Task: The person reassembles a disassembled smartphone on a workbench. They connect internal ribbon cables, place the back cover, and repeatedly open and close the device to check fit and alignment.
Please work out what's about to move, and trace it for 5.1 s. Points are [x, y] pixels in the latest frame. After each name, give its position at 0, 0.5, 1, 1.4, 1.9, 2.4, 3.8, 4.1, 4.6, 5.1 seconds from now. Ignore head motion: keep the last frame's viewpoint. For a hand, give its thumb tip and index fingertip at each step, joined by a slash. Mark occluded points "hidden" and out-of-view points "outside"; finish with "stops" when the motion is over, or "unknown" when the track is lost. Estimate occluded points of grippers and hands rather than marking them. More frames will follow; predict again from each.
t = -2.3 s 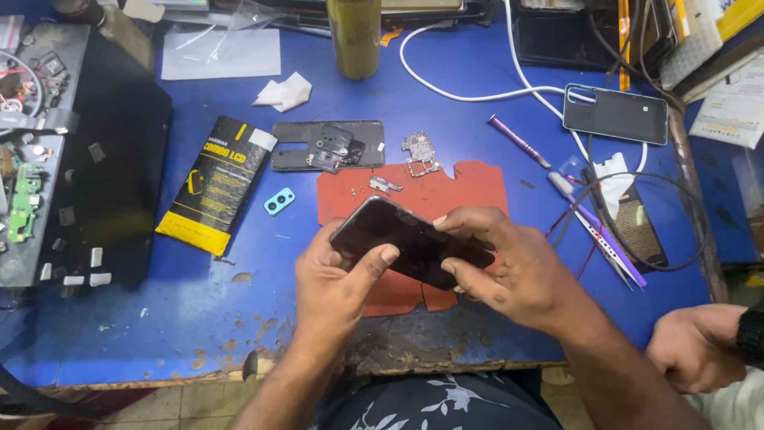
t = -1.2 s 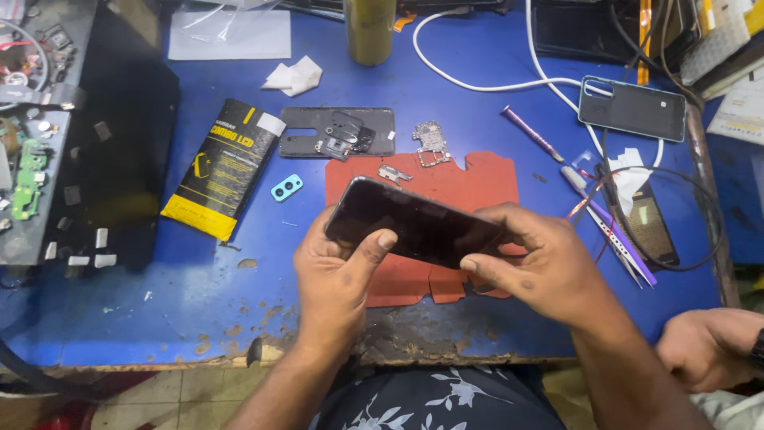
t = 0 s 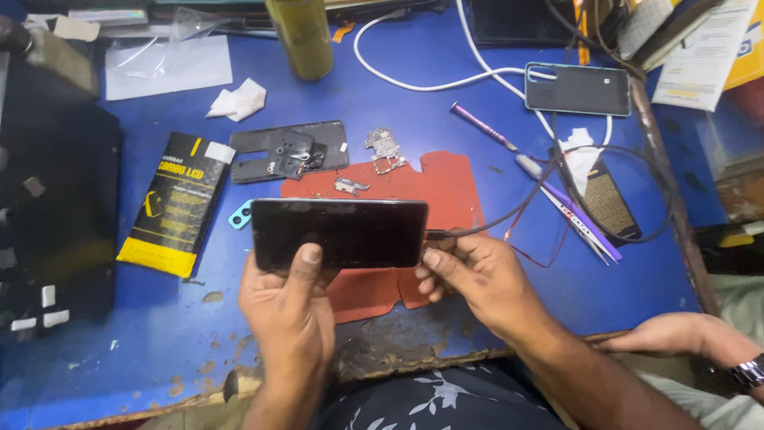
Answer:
smartphone with open back: [339, 234] [319, 236] [354, 253] [335, 279] [329, 284] [327, 281] [337, 286] [340, 286] [359, 288] [386, 272]
small SIM tray: hidden hidden hidden hidden [440, 270] [421, 281] [425, 286] hidden hidden hidden
left hand: [311, 247]/[291, 225] [298, 252]/[276, 226] [315, 265]/[290, 233] [358, 321]/[321, 204] [356, 319]/[311, 230] [344, 303]/[315, 227] [357, 302]/[331, 236] [361, 301]/[334, 235] [377, 305]/[348, 236] [351, 300]/[330, 252]
right hand: [431, 253]/[421, 263] [522, 265]/[497, 248] [453, 277]/[458, 236] [431, 263]/[434, 250] [447, 273]/[451, 260] [433, 275]/[432, 280] [429, 285]/[423, 276] [419, 334]/[417, 271] [419, 332]/[422, 271] [455, 300]/[448, 256]

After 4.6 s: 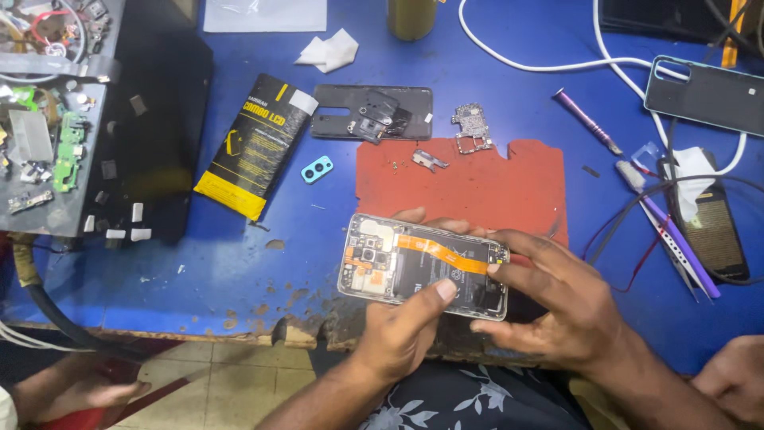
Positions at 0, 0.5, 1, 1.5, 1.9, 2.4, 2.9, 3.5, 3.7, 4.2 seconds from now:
smartphone with open back: [424, 268] [455, 257] [463, 270] [462, 160] [449, 180] stops
left hand: [445, 289]/[422, 212] [415, 278]/[408, 225] [398, 279]/[414, 248] [429, 168]/[412, 151] [420, 189]/[414, 172] [421, 192]/[409, 177] [422, 192]/[410, 175] [421, 193]/[407, 179] [421, 194]/[405, 183] [418, 188]/[412, 174]
right hand: [476, 325]/[495, 264] [521, 302]/[522, 254] [531, 308]/[531, 262] [550, 167]/[533, 167] [529, 181]/[514, 184] [528, 184]/[515, 188] [527, 184]/[514, 188] [528, 182]/[515, 190] [527, 184]/[514, 190] [520, 192]/[511, 190]

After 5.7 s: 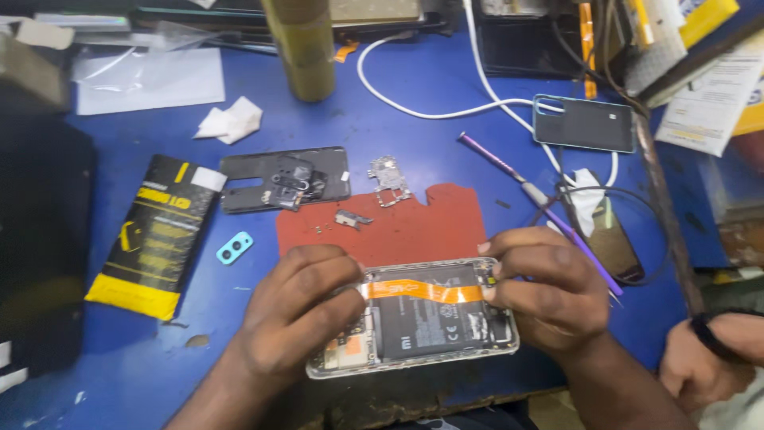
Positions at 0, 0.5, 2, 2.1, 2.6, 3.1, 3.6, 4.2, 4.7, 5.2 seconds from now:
smartphone with open back: [409, 317] [414, 280] [420, 298] [422, 302] [425, 317] [420, 319] [419, 318] [416, 314] [400, 249] [400, 248]
left hand: [357, 322]/[355, 289] [359, 294]/[353, 265] [377, 312]/[356, 286] [378, 325]/[354, 293] [368, 330]/[359, 304] [370, 326]/[358, 297] [372, 322]/[358, 297] [368, 320]/[355, 294] [367, 265]/[351, 249] [367, 264]/[355, 250]
right hand: [486, 290]/[492, 286] [467, 273]/[485, 257] [461, 281]/[490, 261] [466, 286]/[497, 266] [483, 286]/[501, 277] [477, 291]/[495, 277] [473, 288]/[492, 277] [467, 293]/[486, 276] [439, 266]/[454, 250] [436, 266]/[448, 245]

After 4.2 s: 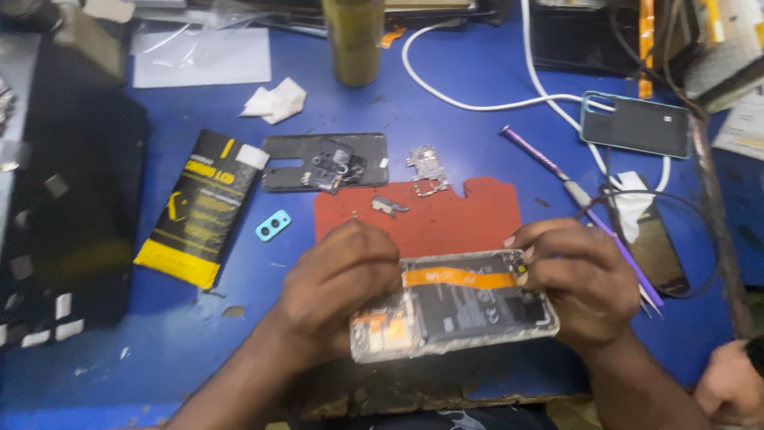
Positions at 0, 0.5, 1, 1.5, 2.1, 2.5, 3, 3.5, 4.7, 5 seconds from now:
smartphone with open back: [451, 305] [433, 240] [432, 239] [431, 237] [422, 223] [419, 221] [416, 222] [418, 222] [424, 220] [427, 226]
left hand: [404, 305]/[394, 278] [399, 253]/[384, 236] [398, 252]/[387, 237] [397, 248]/[389, 238] [392, 230]/[385, 222] [390, 226]/[385, 223] [389, 227]/[386, 224] [390, 229]/[385, 224] [397, 227]/[396, 213] [395, 237]/[390, 218]
right hand: [502, 288]/[525, 273] [470, 260]/[488, 245] [467, 260]/[482, 240] [465, 258]/[477, 239] [466, 252]/[458, 226] [464, 250]/[459, 231] [464, 252]/[458, 230] [464, 252]/[461, 233] stops

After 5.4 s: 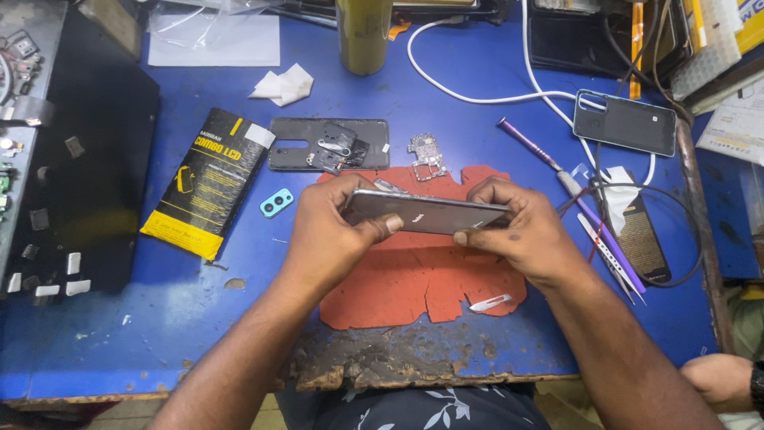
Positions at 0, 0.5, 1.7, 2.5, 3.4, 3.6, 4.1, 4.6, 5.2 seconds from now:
smartphone with open back: [426, 213] [420, 208] [418, 211] [411, 222] [416, 220] [415, 220] [416, 217] [414, 203] [419, 219]
left hand: [396, 223]/[383, 211] [391, 213]/[392, 200] [385, 217]/[385, 209] [376, 231]/[366, 227] [385, 226]/[378, 220] [384, 226]/[377, 221] [384, 223]/[373, 218] [380, 216]/[372, 206] [385, 233]/[371, 222]
right hand: [461, 237]/[470, 218] [458, 237]/[458, 212] [456, 241]/[456, 218] [451, 250]/[465, 230] [455, 248]/[466, 229] [453, 248]/[465, 231] [454, 242]/[464, 225] [455, 225]/[469, 204] [462, 234]/[483, 221]

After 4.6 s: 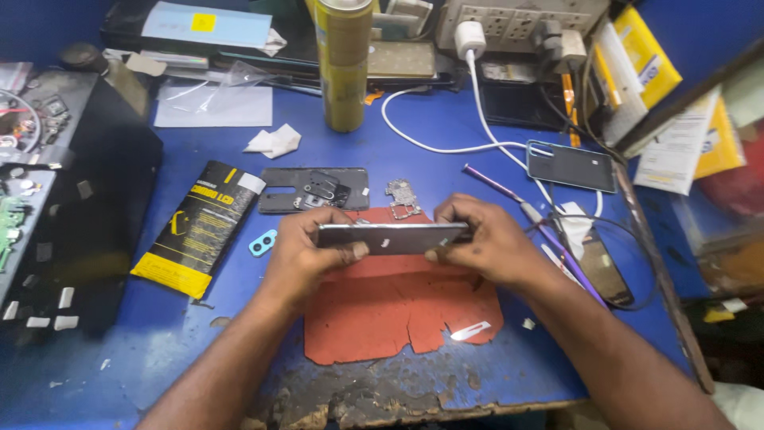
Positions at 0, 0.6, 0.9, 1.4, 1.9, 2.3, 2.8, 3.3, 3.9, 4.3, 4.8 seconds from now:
smartphone with open back: [392, 238] [397, 251] [403, 292] [411, 318] [419, 318] [418, 322] [415, 320] [416, 318] [401, 258] stops
left hand: [360, 249]/[354, 241] [366, 265]/[353, 256] [367, 299]/[355, 271] [365, 339]/[367, 290] [372, 344]/[367, 295] [372, 348]/[367, 296] [376, 341]/[370, 287] [373, 335]/[369, 289] [368, 276]/[356, 264] [368, 273]/[357, 263] [368, 265]/[360, 262]
right hand: [431, 257]/[442, 238] [438, 265]/[455, 251] [447, 274]/[464, 256] [463, 285]/[480, 276] [469, 288]/[483, 273] [469, 290]/[483, 275] [466, 289]/[479, 274] [462, 293]/[479, 274] [441, 274]/[457, 257] [439, 277]/[450, 260] [437, 279]/[440, 264]

